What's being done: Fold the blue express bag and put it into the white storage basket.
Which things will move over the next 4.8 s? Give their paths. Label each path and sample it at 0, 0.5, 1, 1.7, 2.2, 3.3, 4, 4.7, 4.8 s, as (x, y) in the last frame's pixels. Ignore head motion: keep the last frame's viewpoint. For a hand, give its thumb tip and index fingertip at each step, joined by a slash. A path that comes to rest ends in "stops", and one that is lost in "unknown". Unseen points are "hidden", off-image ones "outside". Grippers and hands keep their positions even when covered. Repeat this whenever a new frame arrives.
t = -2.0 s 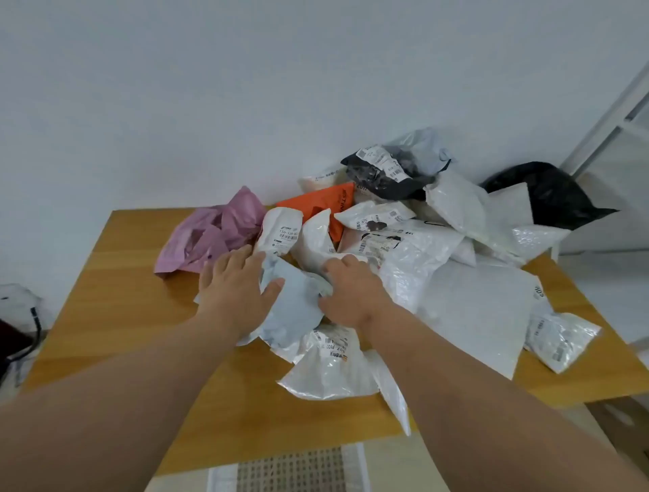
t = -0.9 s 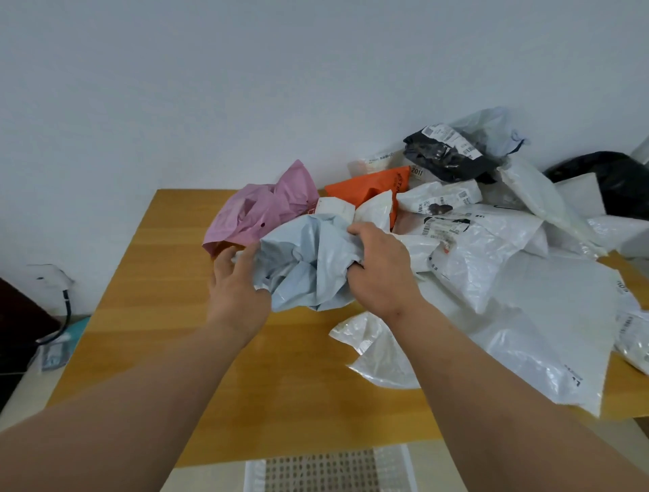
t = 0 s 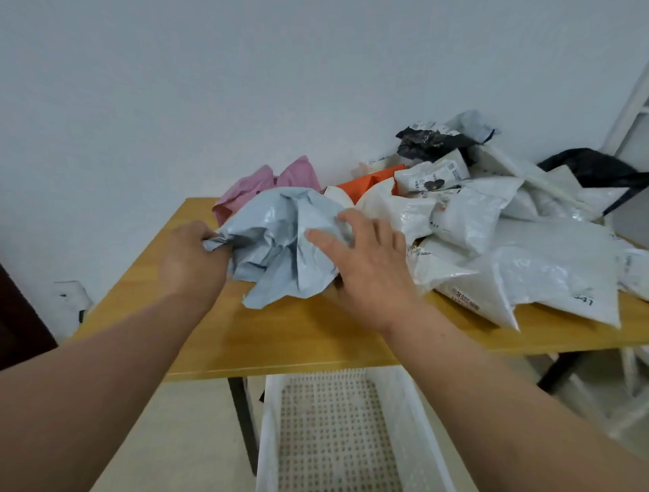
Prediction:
light blue express bag: (284, 243) (242, 263) (239, 301) (242, 300) (234, 311) (241, 292) (248, 279) (258, 280) (259, 278)
left hand: (221, 241)/(217, 247) (153, 261)/(159, 261) (165, 250)/(152, 234) (250, 302)/(217, 262) (223, 295)/(216, 288) (246, 306)/(229, 277) (260, 312)/(252, 267) (249, 334)/(235, 274) (244, 338)/(232, 275)
right hand: (327, 280)/(312, 233) (319, 265)/(303, 253) (290, 300)/(290, 293) (285, 313)/(287, 284) (272, 305)/(267, 277) (285, 294)/(282, 269) (275, 326)/(276, 285) (297, 315)/(303, 284) (300, 316)/(304, 284)

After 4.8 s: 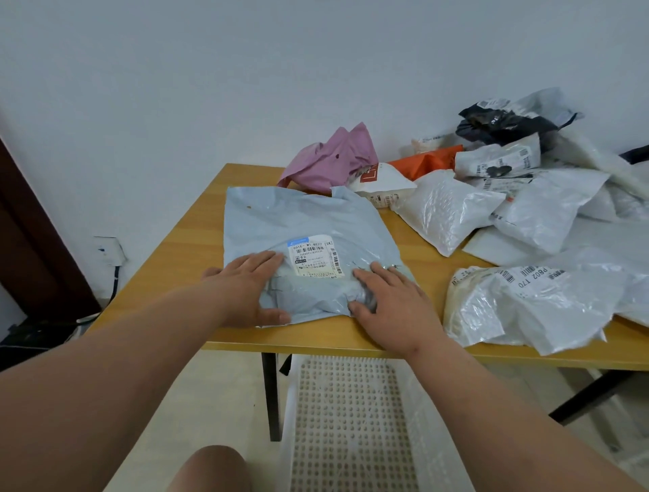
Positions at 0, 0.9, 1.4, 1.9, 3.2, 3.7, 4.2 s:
light blue express bag: (309, 254) (309, 249) (315, 241) (317, 244) (315, 241) (315, 246) (316, 247)
left hand: (292, 314)/(280, 248) (307, 302)/(311, 255) (325, 301)/(318, 268) (325, 289)/(319, 250) (324, 281)/(319, 247) (330, 316)/(311, 245) (329, 324)/(315, 254)
right hand: (350, 298)/(354, 265) (346, 281)/(344, 261) (343, 285)/(342, 289) (323, 293)/(332, 250) (328, 276)/(332, 252) (328, 277)/(336, 248) (315, 304)/(336, 252)

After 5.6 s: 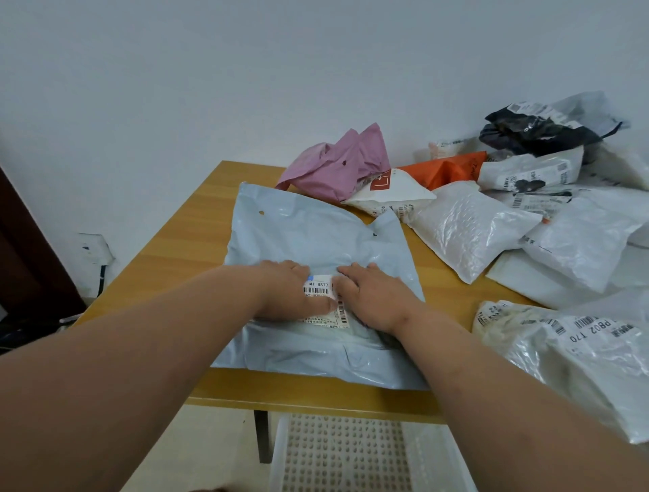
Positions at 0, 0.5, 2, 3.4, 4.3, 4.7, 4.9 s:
light blue express bag: (319, 284) (320, 293) (327, 300) (325, 302) (323, 308) (332, 320) (331, 314)
left hand: (334, 303)/(306, 275) (311, 268)/(292, 245) (323, 301)/(305, 265) (332, 282)/(303, 253) (329, 286)/(312, 244) (356, 380)/(324, 291) (343, 401)/(324, 292)
right hand: (337, 275)/(337, 271) (338, 274)/(343, 246) (325, 314)/(336, 272) (333, 289)/(352, 256) (332, 294)/(341, 254) (344, 365)/(349, 302) (339, 381)/(352, 300)

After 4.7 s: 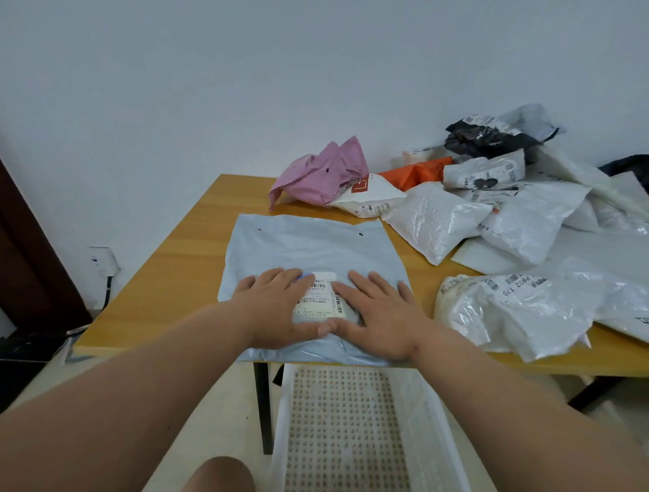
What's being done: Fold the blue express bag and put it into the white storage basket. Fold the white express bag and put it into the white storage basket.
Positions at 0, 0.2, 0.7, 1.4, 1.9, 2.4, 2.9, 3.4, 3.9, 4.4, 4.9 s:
light blue express bag: (316, 286) (316, 283) (309, 286) (298, 323) (316, 448) outside (363, 464) (363, 464) (351, 463) stops
white express bag with barcode label: (515, 312) (515, 312) (515, 312) (515, 312) (515, 312) (515, 312) (515, 312) (515, 312) (515, 312) (515, 312) (497, 309)
left hand: (336, 328)/(312, 272) (328, 352)/(312, 273) (263, 282)/(225, 261) (218, 303)/(200, 257) (214, 467)/(232, 453) outside/(274, 472) (306, 443)/(300, 429) (337, 465)/(324, 437) (353, 431)/(338, 416) (391, 404)/(368, 406) (405, 320)/(395, 305)
right hand: (326, 319)/(333, 279) (324, 334)/(334, 278) (359, 289)/(379, 268) (381, 311)/(379, 273) (417, 455)/(399, 403) outside (431, 461)/(432, 443) (410, 471)/(413, 439) (381, 442)/(383, 422) (413, 375)/(413, 384) (504, 345)/(501, 270)

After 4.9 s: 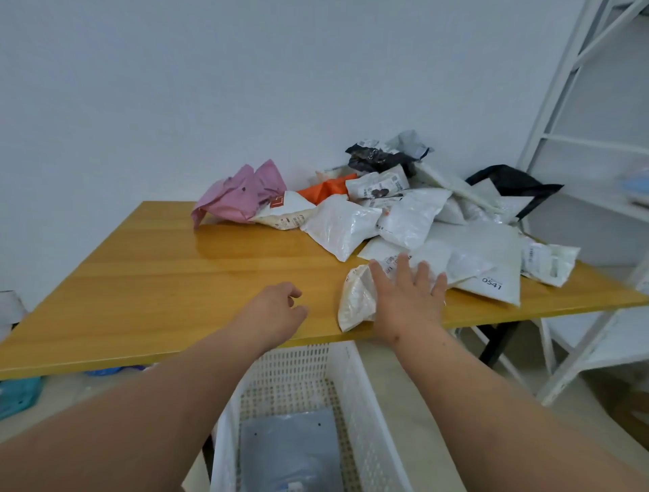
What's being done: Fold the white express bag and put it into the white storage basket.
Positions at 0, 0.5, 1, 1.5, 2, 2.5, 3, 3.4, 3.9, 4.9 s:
white express bag with barcode label: (380, 286) (310, 281) (280, 292) (289, 324) (290, 335) (279, 329) (276, 325) (277, 314) (276, 311) (276, 318)
left hand: (305, 302)/(300, 294) (264, 238)/(284, 274) (250, 294)/(248, 279) (260, 299)/(272, 277) (264, 289)/(257, 295) (279, 305)/(271, 291) (281, 314)/(271, 284) (269, 303)/(262, 270) (278, 310)/(274, 288) (269, 296)/(266, 272)
right hand: (385, 312)/(376, 253) (343, 293)/(323, 261) (329, 316)/(304, 294) (296, 270)/(305, 275) (289, 284)/(298, 284) (294, 277)/(304, 253) (288, 307)/(293, 319) (284, 306)/(288, 296) (281, 310)/(284, 289) (283, 297)/(286, 277)

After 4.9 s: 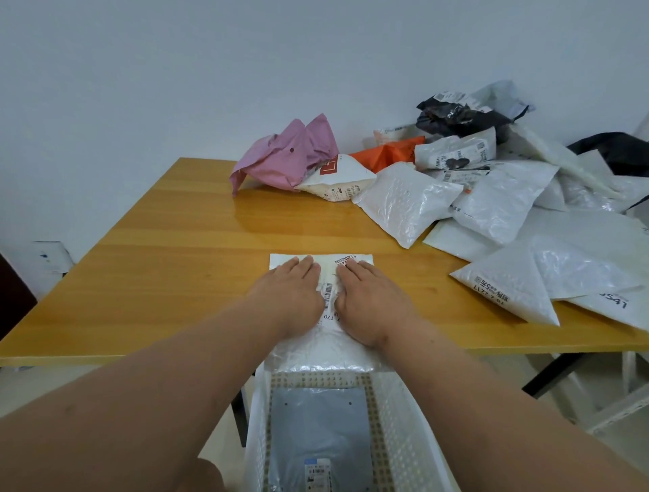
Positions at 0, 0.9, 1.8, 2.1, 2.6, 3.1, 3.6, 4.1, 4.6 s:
white express bag with barcode label: (324, 312) (303, 294) (304, 300) (305, 302) (295, 301) (295, 306) (302, 304) (304, 320) (301, 352)
left hand: (319, 287)/(316, 256) (319, 280)/(309, 258) (302, 270)/(290, 245) (302, 273)/(292, 248) (298, 269)/(296, 248) (281, 270)/(274, 245) (283, 290)/(276, 262) (287, 309)/(258, 276) (258, 330)/(258, 277)
right hand: (336, 291)/(338, 263) (320, 297)/(332, 268) (312, 272)/(317, 246) (311, 278)/(317, 251) (302, 271)/(304, 248) (300, 276)/(305, 255) (292, 297)/(298, 271) (337, 306)/(356, 310) (338, 345)/(353, 335)

